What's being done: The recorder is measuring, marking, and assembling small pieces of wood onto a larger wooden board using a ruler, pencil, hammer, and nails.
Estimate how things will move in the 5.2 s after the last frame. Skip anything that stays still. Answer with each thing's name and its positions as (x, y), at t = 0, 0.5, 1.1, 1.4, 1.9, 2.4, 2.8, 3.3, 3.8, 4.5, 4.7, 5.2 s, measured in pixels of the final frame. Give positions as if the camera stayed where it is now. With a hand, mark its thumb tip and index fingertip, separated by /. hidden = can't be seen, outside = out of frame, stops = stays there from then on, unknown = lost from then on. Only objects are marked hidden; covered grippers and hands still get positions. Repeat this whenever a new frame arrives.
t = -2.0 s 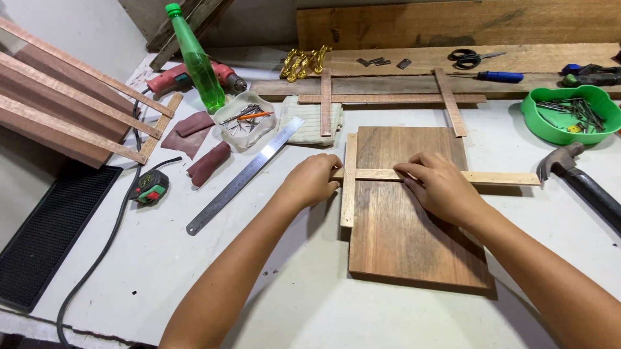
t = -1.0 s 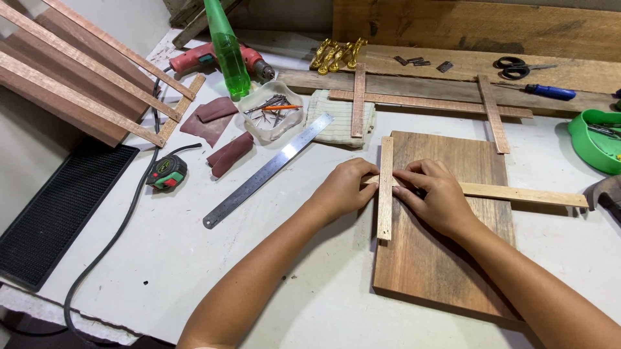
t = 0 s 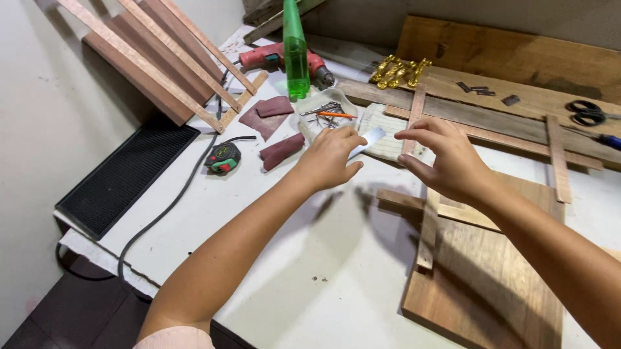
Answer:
steel ruler: (325, 167) (332, 160) (372, 152) (447, 184) (560, 241) outside (616, 219) (618, 235) outside (586, 276) (571, 267) (598, 282)
pale wooden strip with one crosspiece: (485, 219) (485, 219) (485, 219) (485, 219) (485, 219) (485, 219) (485, 219) (472, 222) (452, 215) (416, 205) (401, 203) (398, 207)
left hand: (360, 166)/(363, 144) (330, 172)/(320, 156) (363, 162)/(364, 145) (441, 195)/(455, 176) (560, 255)/(579, 235) (599, 254)/(598, 228) (605, 246)/(600, 231) (559, 250)/(563, 251) (481, 226)/(487, 222) (434, 216)/(447, 211) (421, 210)/(429, 205) (464, 239)/(488, 220)
right hand: (401, 163)/(397, 138) (340, 164)/(330, 147) (391, 161)/(384, 139) (470, 205)/(467, 176) (581, 268)/(599, 234) (614, 253)/outside outside outside (560, 262)/(574, 240) (518, 267)/(520, 237) (505, 257)/(507, 228) (527, 274)/(530, 246)

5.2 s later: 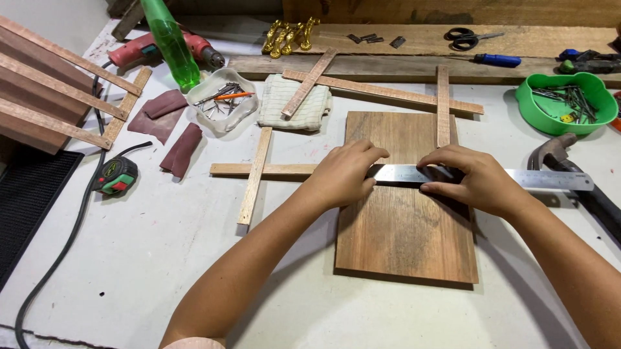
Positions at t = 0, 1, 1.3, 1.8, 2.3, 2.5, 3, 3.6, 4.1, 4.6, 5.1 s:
steel ruler: (477, 177) (523, 185) (527, 186) (525, 188) (512, 176) (511, 172) (509, 172) (510, 174) (509, 177) (501, 187) (406, 168)
pale wooden strip with one crosspiece: (312, 171) (321, 161) (326, 158) (321, 169) (323, 170) (324, 170) (323, 170) (324, 172) (322, 173) (313, 181) (313, 170)
left hand: (368, 179)/(383, 155) (427, 199)/(426, 176) (397, 188)/(418, 175) (402, 177)/(409, 163) (401, 174)/(410, 162) (401, 176)/(406, 167) (397, 175)/(400, 167) (403, 178)/(402, 180) (401, 169)/(411, 162) (381, 173)/(386, 169) (252, 122)/(253, 116)
right hand: (424, 191)/(421, 166) (455, 201)/(458, 179) (460, 202)/(459, 181) (453, 196)/(446, 172) (448, 191)/(439, 169) (448, 190)/(439, 169) (446, 190)/(438, 169) (449, 188)/(441, 169) (447, 193)/(437, 167) (425, 188)/(416, 162) (277, 121)/(267, 108)

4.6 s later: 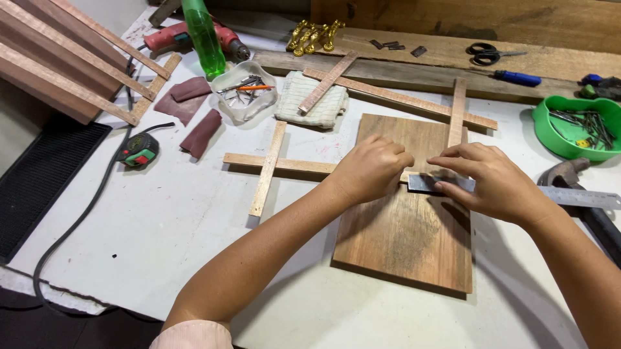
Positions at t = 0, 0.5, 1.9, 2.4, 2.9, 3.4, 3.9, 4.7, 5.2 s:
steel ruler: (514, 192) (421, 164) (421, 164) (421, 164) (421, 164) (527, 167) (532, 163) (535, 160) (529, 157)
orange pencil: (253, 87) (253, 87) (326, 101) (420, 145) (452, 145) (455, 147) (471, 144) (488, 135) (445, 152)
pale wooden strip with one crosspiece: (328, 170) (330, 159) (330, 159) (330, 159) (339, 163) (337, 161) stops
left hand: (396, 169)/(401, 167) (277, 107)/(279, 101) (295, 87)/(300, 84) (410, 155)/(412, 115) (414, 174)/(409, 158) (419, 179)/(410, 163) (416, 176)/(411, 165) stops
right hand: (438, 189)/(431, 162) (301, 108)/(292, 94) (319, 99)/(318, 95) (425, 162)/(425, 158) (437, 158)/(437, 148) (438, 158)/(439, 147) (455, 153)/(456, 143) (473, 139)/(474, 132) (433, 159)/(432, 150)

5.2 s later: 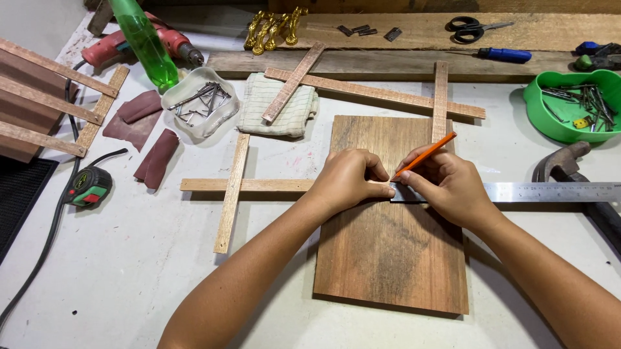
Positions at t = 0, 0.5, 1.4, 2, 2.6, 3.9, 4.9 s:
steel ruler: (508, 193) (510, 193) (510, 193) (518, 199) (521, 193) (384, 210) (381, 207)
orange pencil: (424, 156) (427, 156) (426, 158) (443, 166) (473, 168) (426, 147) (422, 151)
pale wooden strip with one crosspiece: (303, 185) (303, 186) (303, 186) (302, 196) (298, 197) (296, 188) (295, 188)
left hand: (392, 196)/(382, 182) (392, 202)/(382, 184) (390, 201)/(384, 183) (399, 226)/(399, 181) (390, 175)/(391, 151) (392, 227)/(376, 157) (391, 225)/(376, 157)
right hand: (407, 176)/(406, 165) (409, 175)/(408, 163) (408, 179)/(405, 169) (446, 178)/(443, 173) (457, 199)/(478, 178) (418, 131)/(405, 155) (393, 160)/(400, 168)

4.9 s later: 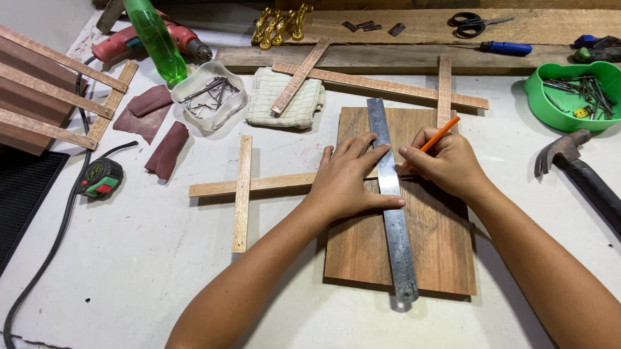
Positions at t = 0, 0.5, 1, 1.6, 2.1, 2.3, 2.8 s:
orange pencil: (433, 141) (435, 140) (436, 142) (434, 141) (448, 140) (440, 146) (315, 119)
left hand: (403, 213)/(387, 147) (405, 213)/(388, 148) (405, 213)/(389, 148) (407, 212)/(389, 147) (405, 198)/(388, 142) (408, 167)/(403, 124) (287, 111)/(289, 105)
right hand: (404, 150)/(411, 158) (406, 145)/(413, 152) (408, 147)/(414, 154) (406, 149)/(412, 159) (425, 142)/(424, 134) (415, 155)/(410, 145) (324, 129)/(322, 117)

